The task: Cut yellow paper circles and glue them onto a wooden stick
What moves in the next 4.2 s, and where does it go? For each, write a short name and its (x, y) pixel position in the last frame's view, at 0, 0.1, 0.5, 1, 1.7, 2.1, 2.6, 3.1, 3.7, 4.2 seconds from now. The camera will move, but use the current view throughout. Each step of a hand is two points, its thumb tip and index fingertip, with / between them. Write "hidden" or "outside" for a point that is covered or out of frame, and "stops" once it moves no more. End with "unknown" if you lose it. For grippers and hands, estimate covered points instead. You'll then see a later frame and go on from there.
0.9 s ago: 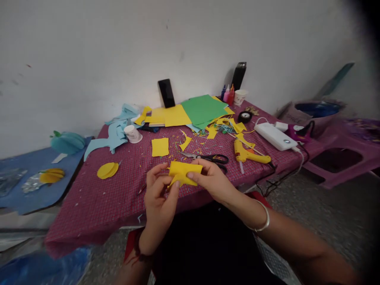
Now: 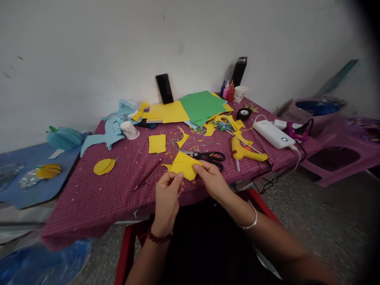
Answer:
left hand: (183, 173)/(180, 180) (184, 172)/(180, 180) (185, 172)/(180, 176) (186, 173)/(181, 173) (175, 182)/(167, 174) (177, 184)/(172, 182) (174, 177)/(173, 179) (174, 178)/(174, 180) stops
right hand: (193, 164)/(189, 171) (193, 164)/(189, 171) (192, 165)/(189, 174) (189, 165)/(190, 175) (191, 167)/(193, 174) (191, 169)/(193, 177) stops

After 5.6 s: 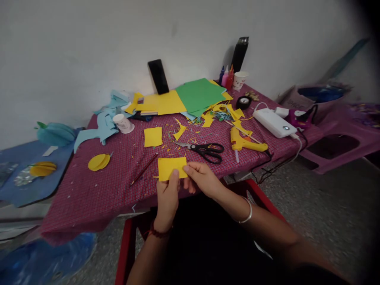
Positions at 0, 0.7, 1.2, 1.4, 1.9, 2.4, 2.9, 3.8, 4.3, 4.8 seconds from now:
yellow paper half-circle template: (172, 173) (169, 177) (173, 174) (171, 173) (164, 172) (175, 170) (170, 175) (148, 180) (154, 177) (159, 182)
yellow paper rectangle: (172, 168) (169, 174) (173, 169) (171, 169) (164, 169) (176, 167) (170, 172) (148, 177) (155, 174) (158, 174)
left hand: (176, 171)/(177, 180) (177, 178)/(180, 184) (176, 178)/(176, 180) (172, 176)/(172, 178) (165, 175)/(164, 180) (167, 179)/(169, 183) (176, 175)/(172, 173) (154, 178)/(150, 175) (141, 181)/(146, 187) (142, 184)/(151, 193)
right hand: (183, 167)/(185, 178) (176, 176)/(180, 185) (179, 173)/(181, 184) (179, 175)/(182, 184) (187, 164)/(179, 180) (179, 174)/(182, 183) (173, 179)/(178, 187) (166, 184)/(163, 189) (164, 181)/(172, 186) (168, 181)/(175, 186)

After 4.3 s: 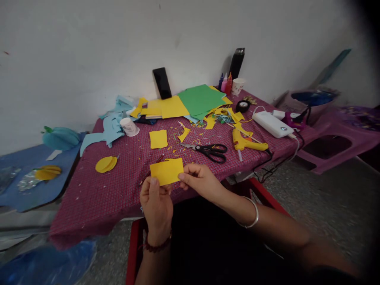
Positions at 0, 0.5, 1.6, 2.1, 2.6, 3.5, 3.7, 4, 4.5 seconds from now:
yellow paper half-circle template: (167, 174) (172, 178) (173, 179) (173, 178) (173, 178) (174, 174) (175, 174) (175, 174) (177, 169)
yellow paper rectangle: (167, 171) (171, 171) (172, 173) (172, 173) (173, 173) (173, 170) (175, 170) (174, 170) (177, 166)
left hand: (155, 178)/(159, 184) (157, 179)/(164, 189) (157, 179)/(164, 191) (159, 179)/(165, 194) (159, 179)/(165, 193) (157, 182)/(174, 191) (177, 181)/(182, 192) (177, 179)/(180, 191) (168, 176)/(177, 184)
right hand: (176, 177)/(183, 182) (180, 177)/(186, 182) (181, 178)/(188, 182) (182, 177)/(188, 182) (182, 177)/(189, 182) (182, 174)/(189, 179) (182, 173)/(189, 179) (184, 173)/(189, 181) (189, 170)/(194, 178)

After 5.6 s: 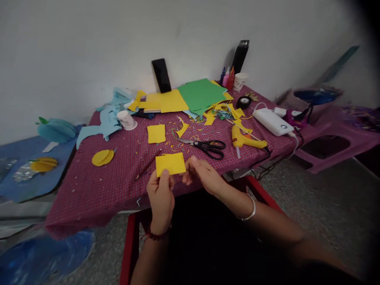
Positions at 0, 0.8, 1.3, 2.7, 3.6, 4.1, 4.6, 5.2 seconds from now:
yellow paper half-circle template: (171, 167) (170, 169) (172, 170) (168, 165) (148, 162) (169, 157) stops
yellow paper rectangle: (170, 164) (169, 166) (171, 167) (168, 163) (146, 160) (168, 154) stops
black-handled scissors: (205, 146) (205, 146) (205, 146) (205, 146) (204, 160) (203, 176) stops
left hand: (167, 169)/(168, 177) (166, 173)/(167, 171) (167, 173)/(167, 169) (174, 168)/(170, 166) (154, 163)/(149, 162) (176, 157)/(171, 159) stops
right hand: (190, 157)/(185, 176) (180, 177)/(184, 180) (179, 180)/(187, 179) (180, 169)/(185, 173) (219, 179)/(198, 150) (214, 192)/(193, 166) (212, 189)/(195, 165) (209, 188)/(195, 166)

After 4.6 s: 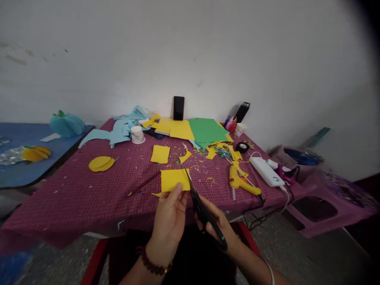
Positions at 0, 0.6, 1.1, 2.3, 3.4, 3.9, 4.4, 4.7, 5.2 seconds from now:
yellow paper half-circle template: (176, 182) (174, 183) (173, 184) (173, 183) (184, 195) (183, 193) (184, 194) stops
yellow paper rectangle: (175, 180) (174, 181) (172, 181) (172, 179) (184, 190) (183, 189) (184, 189) stops
black-handled scissors: (201, 208) (200, 209) (198, 209) (200, 209) (205, 213) (205, 213) (207, 214) (208, 214) (211, 216)
left hand: (181, 184)/(177, 185) (181, 184)/(176, 184) (180, 185)/(174, 185) (178, 185)/(175, 180) (190, 199)/(189, 188) (189, 196)/(188, 186) (189, 197)/(189, 188) (189, 198)/(189, 187) (191, 199)/(191, 192)
right hand: (208, 227)/(195, 196) (205, 226)/(194, 197) (203, 228)/(193, 199) (205, 226)/(194, 202) (216, 228)/(197, 203) (215, 229)/(197, 204) (217, 229)/(198, 205) (217, 230)/(200, 206) (221, 233)/(203, 208)

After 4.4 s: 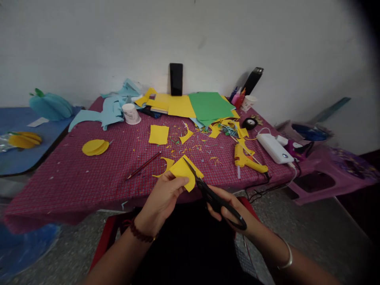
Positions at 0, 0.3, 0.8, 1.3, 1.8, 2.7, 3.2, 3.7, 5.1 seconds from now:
yellow paper half-circle template: (185, 176) (186, 176) (187, 178) (189, 183) (193, 187) (193, 192) (192, 198) (191, 204) (185, 189)
yellow paper rectangle: (185, 171) (186, 171) (187, 174) (189, 178) (191, 182) (193, 186) (193, 192) (192, 198) (193, 209)
black-handled scissors: (211, 195) (212, 195) (216, 196) (221, 197) (221, 197) (225, 200) (230, 202) (236, 203) (233, 176)
left hand: (191, 179)/(190, 169) (191, 180)/(191, 169) (193, 181)/(193, 174) (194, 186)/(196, 178) (198, 193)/(203, 184) (198, 199)/(203, 191) (195, 206)/(200, 201) (190, 213)/(199, 209) (188, 196)/(188, 194)
right hand: (223, 211)/(202, 186) (223, 211)/(203, 186) (227, 213)/(206, 189) (234, 215)/(211, 190) (234, 216)/(211, 190) (240, 217)/(214, 193) (244, 220)/(218, 197) (251, 221)/(223, 199) (230, 183)/(218, 165)

